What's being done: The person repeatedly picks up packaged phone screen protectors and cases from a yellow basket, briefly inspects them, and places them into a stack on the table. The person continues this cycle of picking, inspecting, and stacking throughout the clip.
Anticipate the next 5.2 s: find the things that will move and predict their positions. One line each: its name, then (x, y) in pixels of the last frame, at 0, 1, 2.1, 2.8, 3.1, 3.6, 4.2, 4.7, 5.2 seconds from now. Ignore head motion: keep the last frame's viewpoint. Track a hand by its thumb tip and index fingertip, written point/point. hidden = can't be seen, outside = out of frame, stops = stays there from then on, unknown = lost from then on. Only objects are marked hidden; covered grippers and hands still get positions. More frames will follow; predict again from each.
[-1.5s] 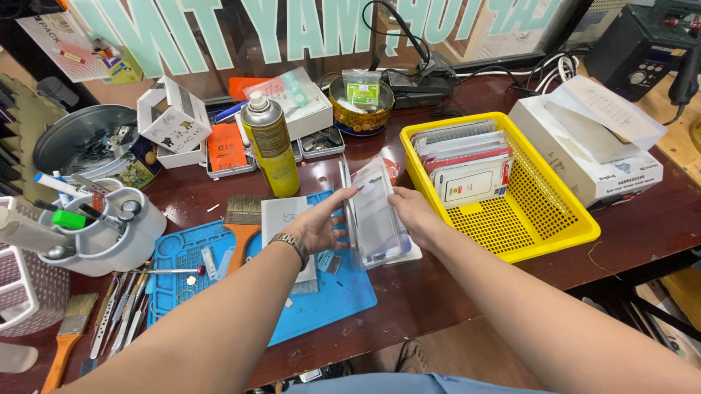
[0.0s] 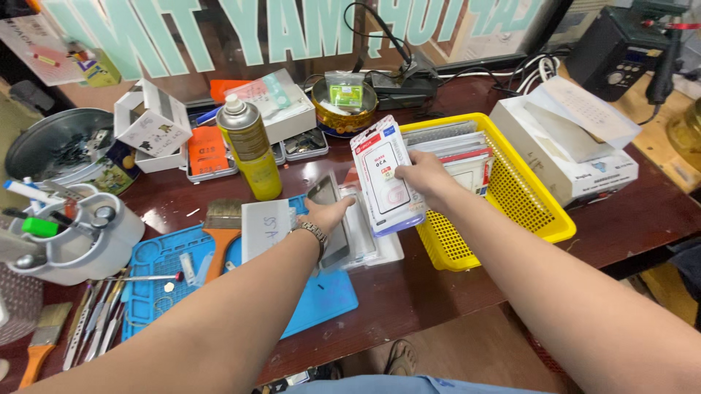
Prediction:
white and red screen protector package: (387, 178) (448, 196) (451, 180) (451, 180) (451, 180) (451, 180) (451, 180) (451, 180) hidden
stack of clear-wrapped phone screen glass: (335, 223) (355, 212) (346, 224) (458, 157) (461, 195) (468, 193) (474, 201) (466, 189) (457, 184)
left hand: (353, 199)/(300, 198) (431, 189)/(438, 173) (327, 215)/(325, 220) (413, 147)/(407, 137) (440, 202)/(438, 182) (439, 204)/(433, 185) (438, 204)/(439, 197) (440, 193)/(445, 180) (330, 165)/(327, 162)
right hand: (394, 174)/(390, 164) (484, 184)/(481, 169) (349, 227)/(356, 222) (466, 169)/(457, 143) (488, 189)/(468, 179) (485, 188)/(493, 170) (472, 184)/(471, 200) (461, 182)/(455, 183) (445, 154)/(477, 148)

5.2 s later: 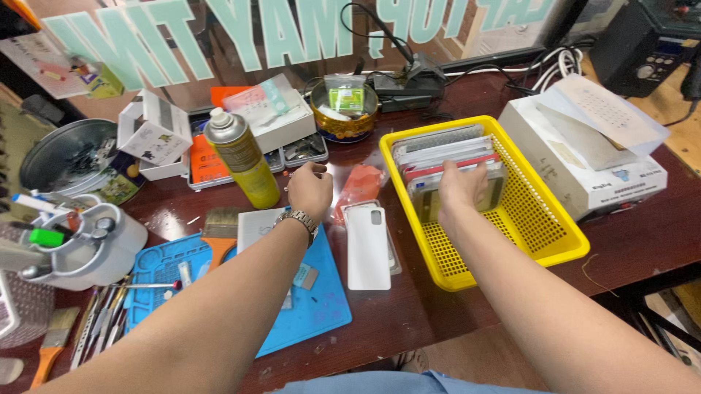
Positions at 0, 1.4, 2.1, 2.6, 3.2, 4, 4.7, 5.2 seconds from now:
white phone back cover: (367, 247) (419, 168) (469, 173) (461, 211) (472, 213) stops
clear packaged phone case: (391, 250) (391, 250) (391, 250) (391, 250) (391, 250) (363, 244) (407, 172) (566, 129)
white packet marked SS A72: (263, 236) (263, 236) (263, 236) (263, 236) (276, 258) (298, 242) stops
left hand: (325, 174)/(323, 170) (392, 159)/(398, 152) (424, 156)/(423, 153) (368, 153)/(370, 153) (262, 219)/(241, 218) (293, 237)/(292, 236) (413, 151)/(416, 156) (472, 217)/(470, 203)
right hand: (449, 164)/(485, 158) (440, 162)/(425, 154) (489, 166)/(477, 152) (471, 198)/(467, 178) (316, 226)/(309, 232) (345, 246)/(378, 212) (420, 164)/(429, 131) (597, 145)/(595, 142)

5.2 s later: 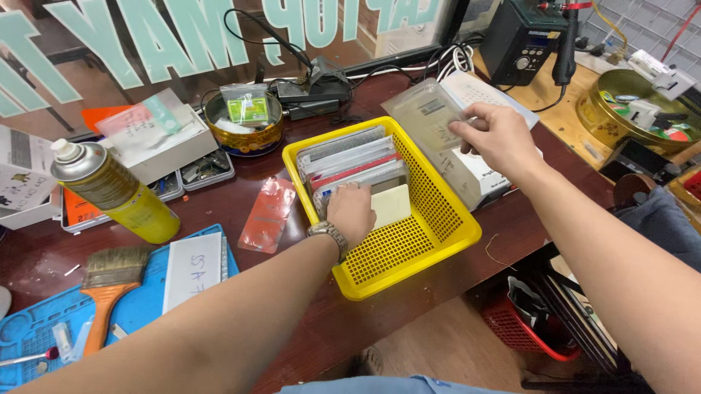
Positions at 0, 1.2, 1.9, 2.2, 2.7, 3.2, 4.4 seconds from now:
clear packaged phone case: (429, 118) (370, 194) (372, 187) (372, 187) hidden hidden hidden
white packet marked SS A72: (195, 273) (195, 273) (202, 287) (203, 283) (269, 183) (360, 219) (368, 272)
yellow plastic basket: (380, 208) (380, 208) (380, 208) (380, 208) (380, 208) (380, 208) (380, 273)
left hand: (369, 214)/(366, 200) (346, 212)/(350, 195) (188, 231)/(168, 227) (177, 283)/(169, 293) (243, 208)/(255, 195) (340, 203)/(338, 197) (319, 211)/(314, 216)
right hand: (452, 131)/(453, 127) (402, 192)/(399, 192) (249, 200)/(254, 209) (219, 271)/(226, 272) (253, 186)/(259, 168) (377, 223)/(362, 208) (450, 245)/(435, 251)

